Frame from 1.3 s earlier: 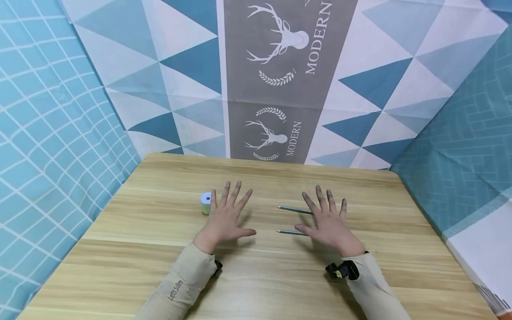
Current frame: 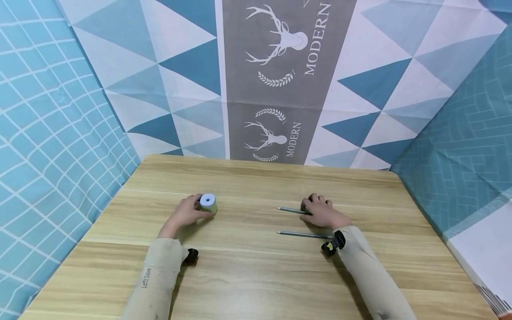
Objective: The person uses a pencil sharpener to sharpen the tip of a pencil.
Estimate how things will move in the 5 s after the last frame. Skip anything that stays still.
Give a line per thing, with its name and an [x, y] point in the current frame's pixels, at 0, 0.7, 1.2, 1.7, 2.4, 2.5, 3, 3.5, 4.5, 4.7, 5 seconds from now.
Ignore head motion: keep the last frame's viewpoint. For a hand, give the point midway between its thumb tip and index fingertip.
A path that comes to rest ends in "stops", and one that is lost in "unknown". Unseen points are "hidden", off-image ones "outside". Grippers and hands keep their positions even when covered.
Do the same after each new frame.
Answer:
green and blue pencil sharpener: [208, 204] [215, 199] [235, 202] [248, 212] [257, 220] [256, 220] [256, 223] [255, 222] [257, 225] stops
dark green pencil: [302, 212] [303, 205] [300, 202] [294, 211] [290, 217] [289, 217] [288, 221] [287, 224] [290, 226] stops
left hand: [204, 207] [211, 202] [230, 203] [247, 207] [256, 213] [255, 214] [258, 216] [256, 217] [258, 219] stops
right hand: [298, 215] [301, 210] [300, 206] [293, 216] [287, 221] [285, 222] [282, 226] [281, 229] [283, 229] stops

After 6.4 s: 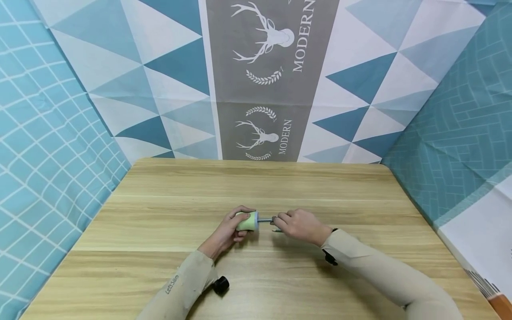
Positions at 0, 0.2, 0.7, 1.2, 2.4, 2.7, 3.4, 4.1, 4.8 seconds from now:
right hand: [271, 224] [270, 227] [270, 226] [273, 224] [276, 215] [273, 224] stops

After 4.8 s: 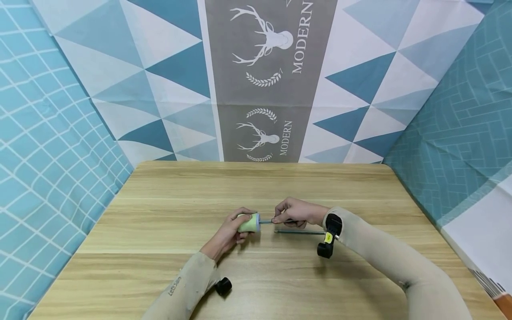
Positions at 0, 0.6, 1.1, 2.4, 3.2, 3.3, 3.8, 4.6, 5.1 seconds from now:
right hand: [272, 225] [272, 226] [273, 220] [271, 222] [271, 224] [272, 223] [273, 223] [274, 224] [277, 215]

